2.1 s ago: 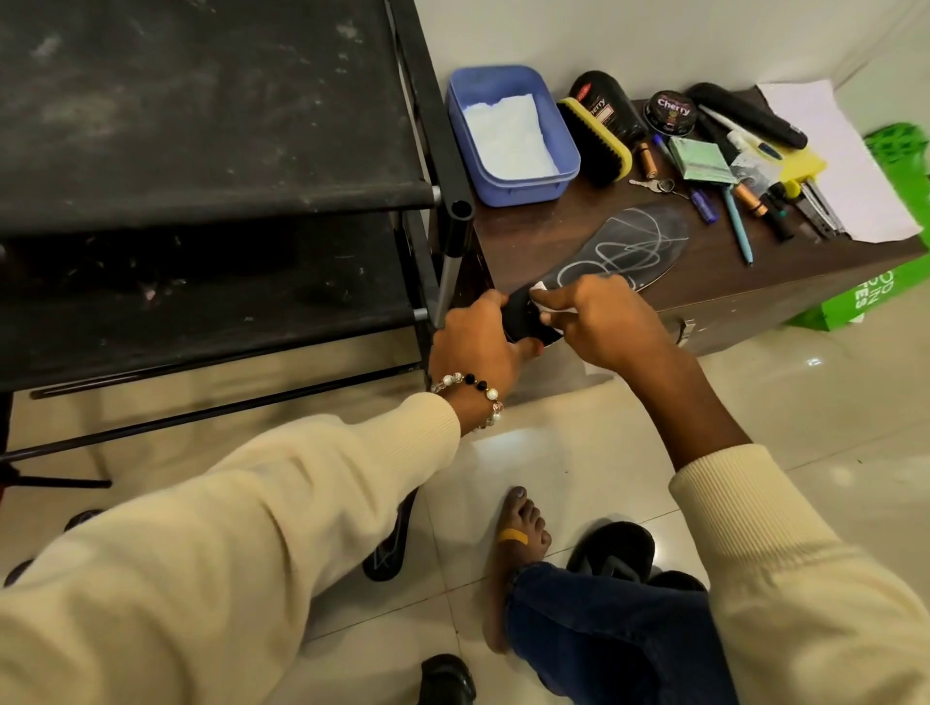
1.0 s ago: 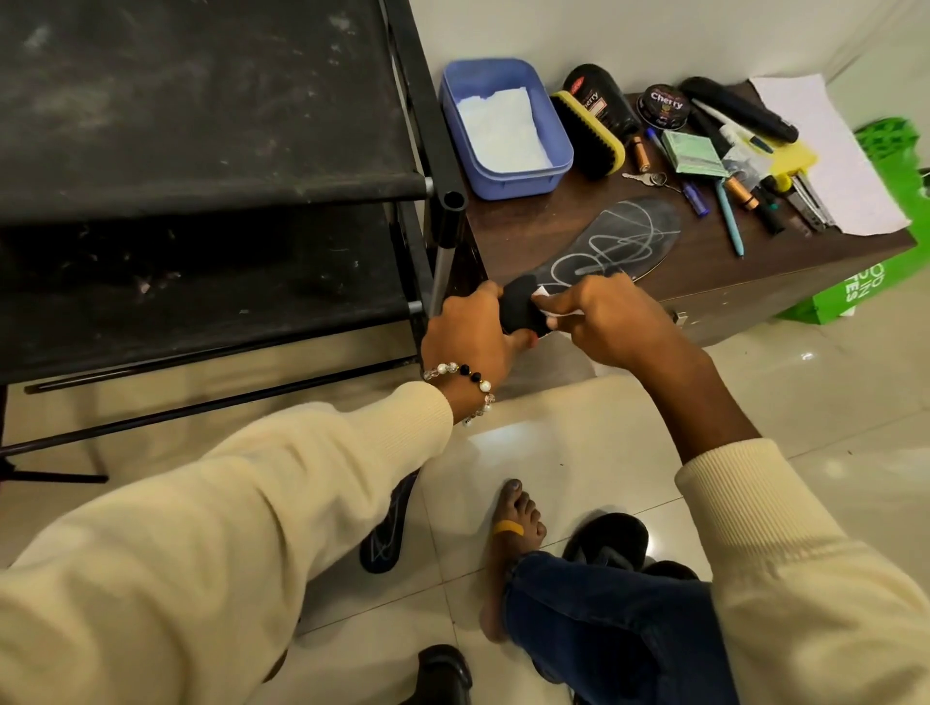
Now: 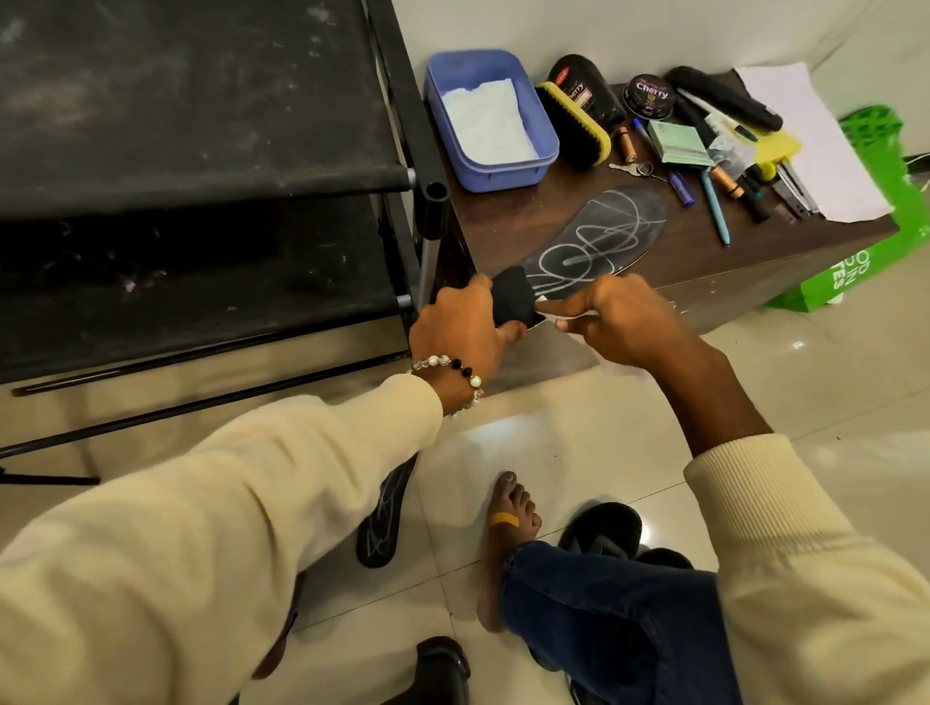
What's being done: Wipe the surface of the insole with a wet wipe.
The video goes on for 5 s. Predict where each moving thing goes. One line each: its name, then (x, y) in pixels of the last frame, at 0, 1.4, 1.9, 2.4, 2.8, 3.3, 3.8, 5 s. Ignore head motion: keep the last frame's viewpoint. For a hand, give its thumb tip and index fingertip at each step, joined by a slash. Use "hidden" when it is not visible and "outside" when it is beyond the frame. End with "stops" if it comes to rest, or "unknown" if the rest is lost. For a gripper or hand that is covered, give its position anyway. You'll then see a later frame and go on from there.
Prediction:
white wet wipe: (549, 310) (545, 302) (537, 293) (569, 321) (557, 327) (616, 277) (621, 310) (602, 272)
left hand: (523, 315)/(485, 282) (522, 317)/(486, 280) (521, 316)/(485, 282) (520, 314)/(484, 279) (521, 316)/(486, 284) (524, 314)/(484, 278) (549, 317)/(516, 265) (546, 325)/(506, 274)
right hand: (557, 323)/(539, 305) (543, 313)/(530, 297) (528, 306)/(516, 288) (537, 285)/(528, 267) (517, 287)/(507, 269) (611, 222)/(599, 214) (617, 261)/(603, 261) (596, 268)/(590, 256)

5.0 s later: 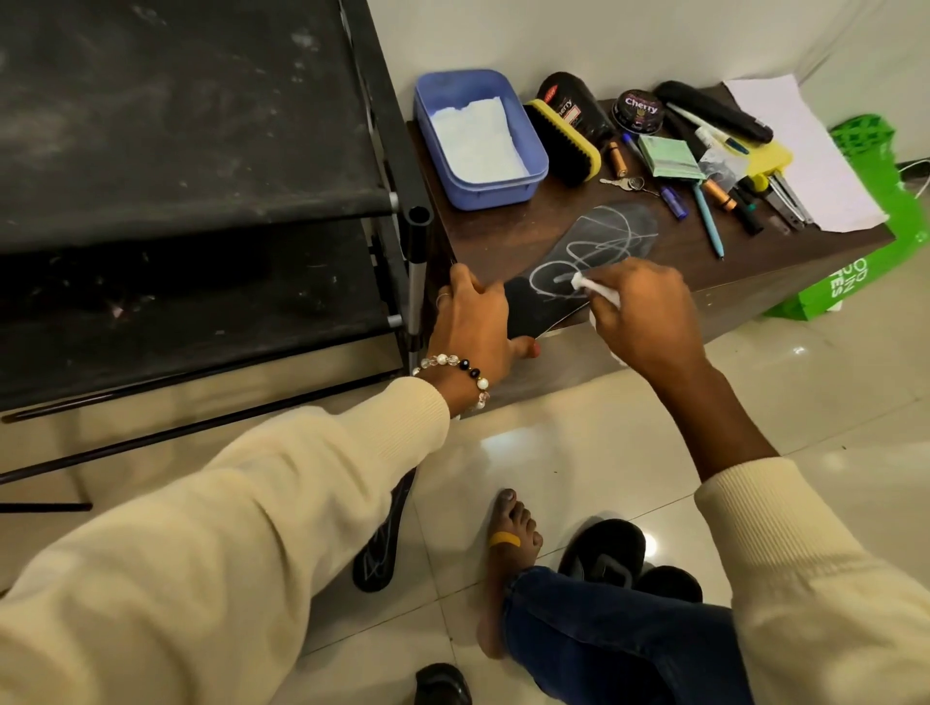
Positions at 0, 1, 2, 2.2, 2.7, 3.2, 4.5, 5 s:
white wet wipe: (594, 289) (550, 292) (517, 283) (537, 272) (516, 270) (532, 277) (610, 332) (614, 355)
right hand: (589, 286)/(583, 273) (563, 316)/(545, 295) (544, 307)/(509, 266) (567, 294)/(534, 256) (548, 294)/(515, 254) (567, 305)/(524, 267) (610, 311)/(577, 276) (612, 329)/(572, 286)

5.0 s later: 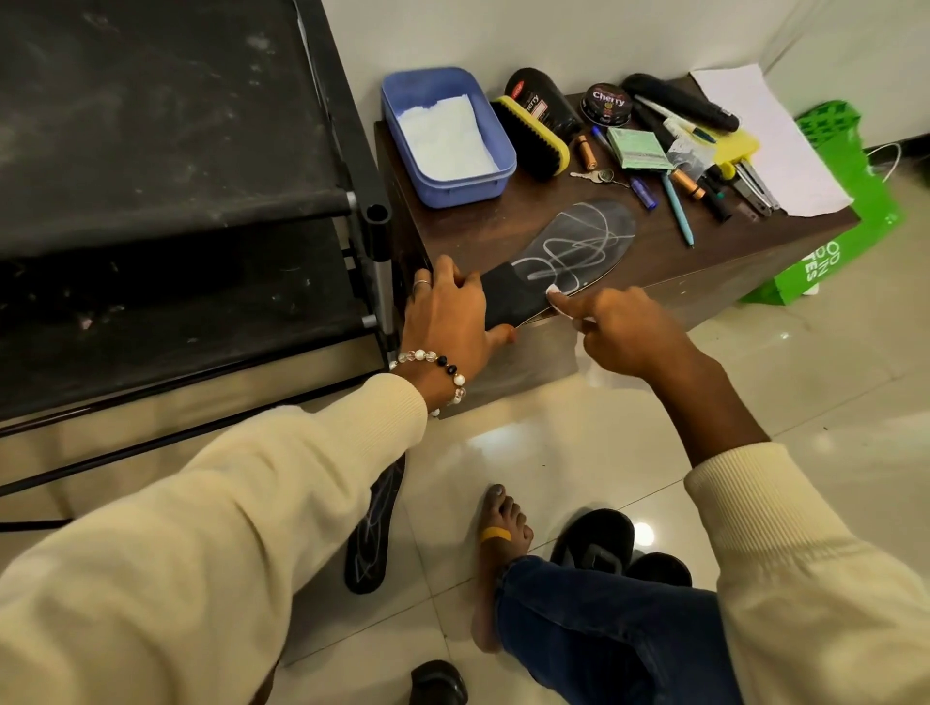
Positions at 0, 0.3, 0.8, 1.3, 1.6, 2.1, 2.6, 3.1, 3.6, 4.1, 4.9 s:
white wet wipe: (589, 346) (590, 346) (553, 357) (567, 339) (563, 332) (559, 314) (574, 285) (539, 254) (525, 257) (486, 271) (518, 268)
black insole with white scribbles: (520, 283) (519, 283) (518, 282) (514, 284) (514, 285) (513, 287) stops
right hand: (585, 320)/(544, 280) (585, 320)/(544, 287) (551, 313)/(504, 281) (561, 299)/(526, 262) (562, 295)/(523, 260) (534, 255)/(527, 262) (561, 236)/(559, 239) (524, 248)/(532, 255) (538, 274)/(522, 247) (507, 285)/(490, 257) (525, 282)/(519, 271)

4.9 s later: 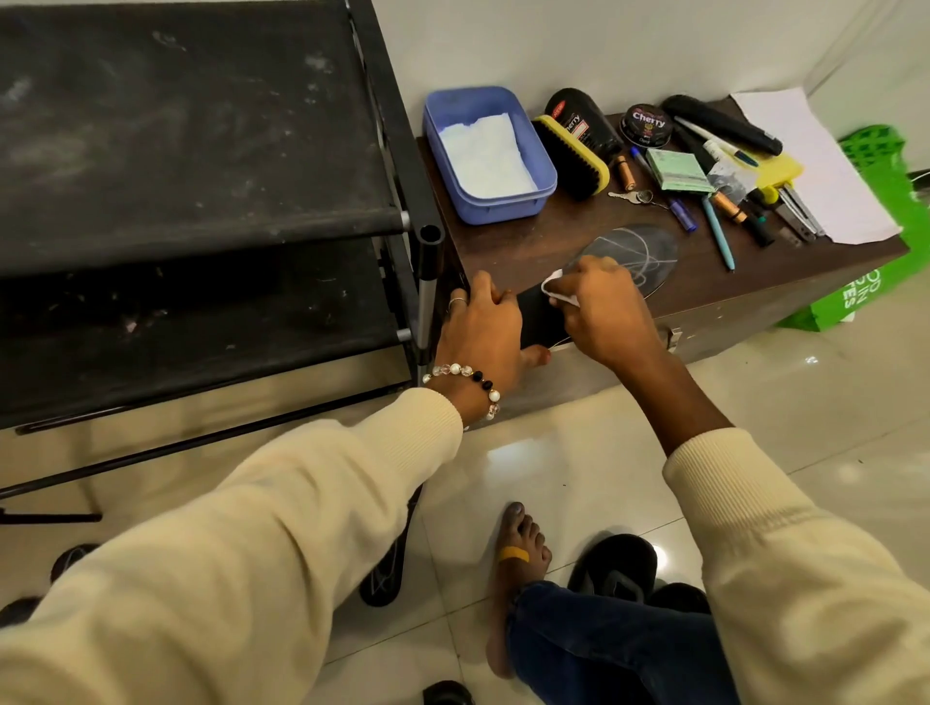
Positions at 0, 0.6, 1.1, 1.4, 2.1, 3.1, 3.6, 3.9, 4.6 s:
white wet wipe: (555, 288) (572, 279) (561, 298) (576, 289) (602, 309) (604, 308) (588, 295) (587, 293) (580, 280)
right hand: (562, 302)/(556, 290) (595, 305)/(569, 269) (587, 324)/(555, 294) (592, 319)/(569, 285) (620, 331)/(598, 299) (620, 319)/(596, 289) (605, 320)/(583, 283) (606, 318)/(584, 283) (591, 299)/(583, 271)

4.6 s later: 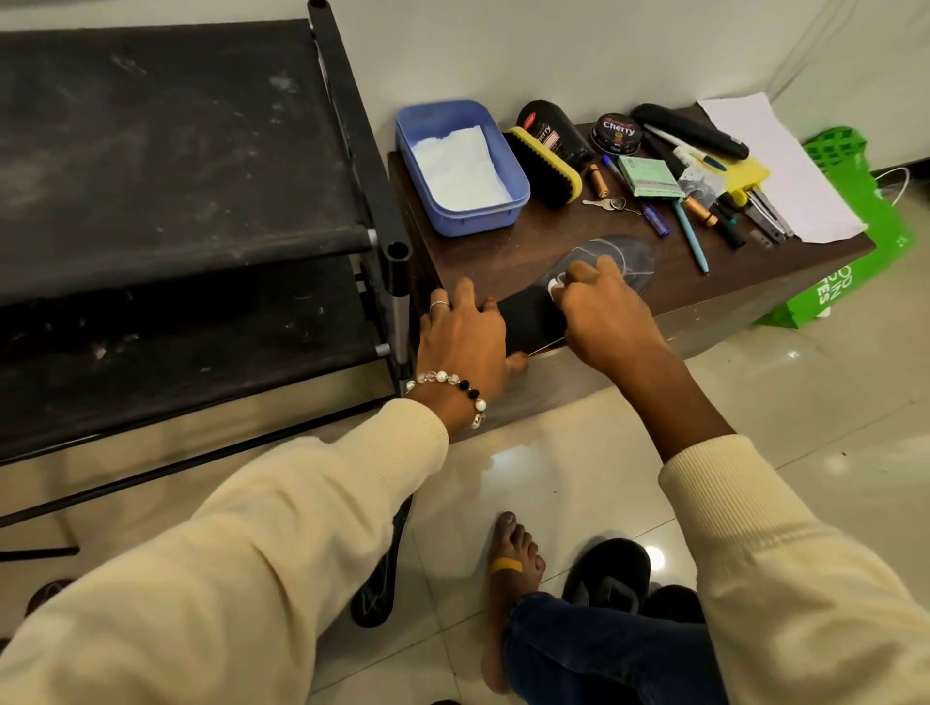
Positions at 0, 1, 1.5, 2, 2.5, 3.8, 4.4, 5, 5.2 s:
white wet wipe: (557, 288) (553, 280) (569, 261) (551, 269) (552, 267) (560, 325) (571, 314) (587, 316) (599, 312)
left hand: (527, 352)/(488, 309) (527, 353)/(488, 311) (527, 351)/(489, 311) (527, 352)/(488, 311) (526, 351)/(487, 309) (520, 354)/(483, 323) (536, 340)/(508, 294) stops
right hand: (568, 306)/(560, 279) (568, 305)/(562, 269) (580, 259)/(580, 247) (581, 289)/(559, 272) (571, 285)/(561, 257) (589, 329)/(549, 305) (580, 327)/(577, 310) (598, 328)/(588, 309) (610, 317)/(604, 298)

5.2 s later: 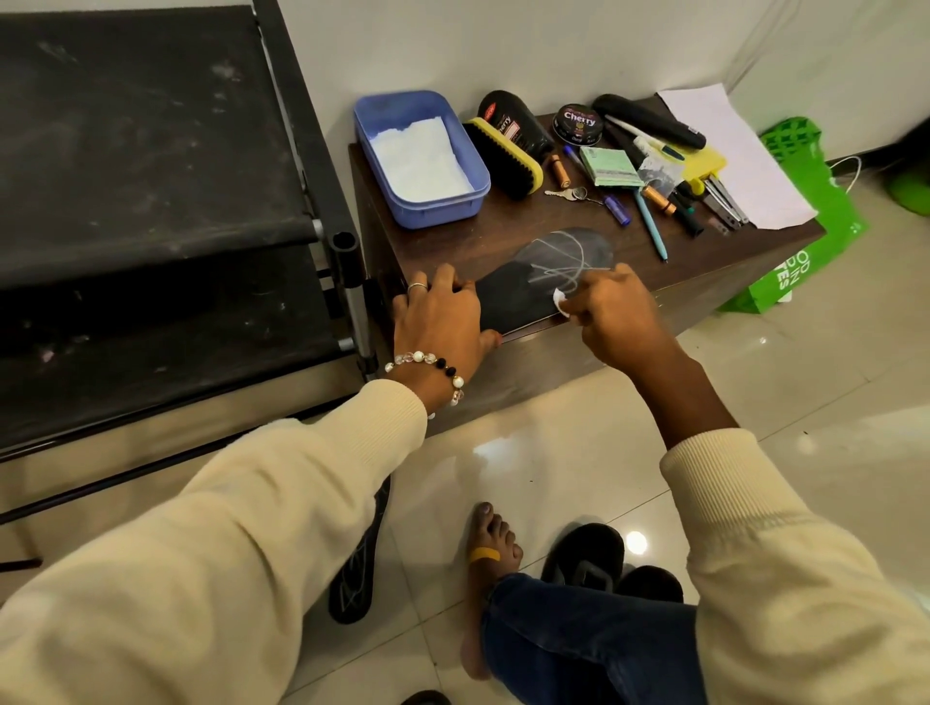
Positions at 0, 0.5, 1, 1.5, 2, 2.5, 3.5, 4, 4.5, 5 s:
white wet wipe: (561, 301) (530, 292) (533, 275) (521, 267) (516, 257) (539, 259) (570, 332) (568, 343) (593, 265) (556, 279)
black insole with white scribbles: (493, 299) (490, 299) (491, 301) (492, 301) (493, 300) (495, 300) (510, 278) (510, 278) (502, 291) (503, 292)
left hand: (500, 330)/(467, 292) (498, 330)/(468, 292) (498, 331)/(467, 289) (498, 331)/(468, 292) (498, 330)/(468, 293) (498, 329)/(467, 294) (518, 295)/(513, 277) (523, 300)/(517, 279) (515, 325)/(493, 275) (513, 328)/(494, 276)
right hand: (571, 306)/(565, 287) (540, 301)/(539, 273) (546, 287)/(534, 277) (538, 293)/(531, 262) (525, 279)/(522, 244) (554, 271)/(541, 236) (544, 293)/(537, 293) (540, 302)/(529, 314) (593, 261)/(590, 251) (569, 294)/(546, 270)

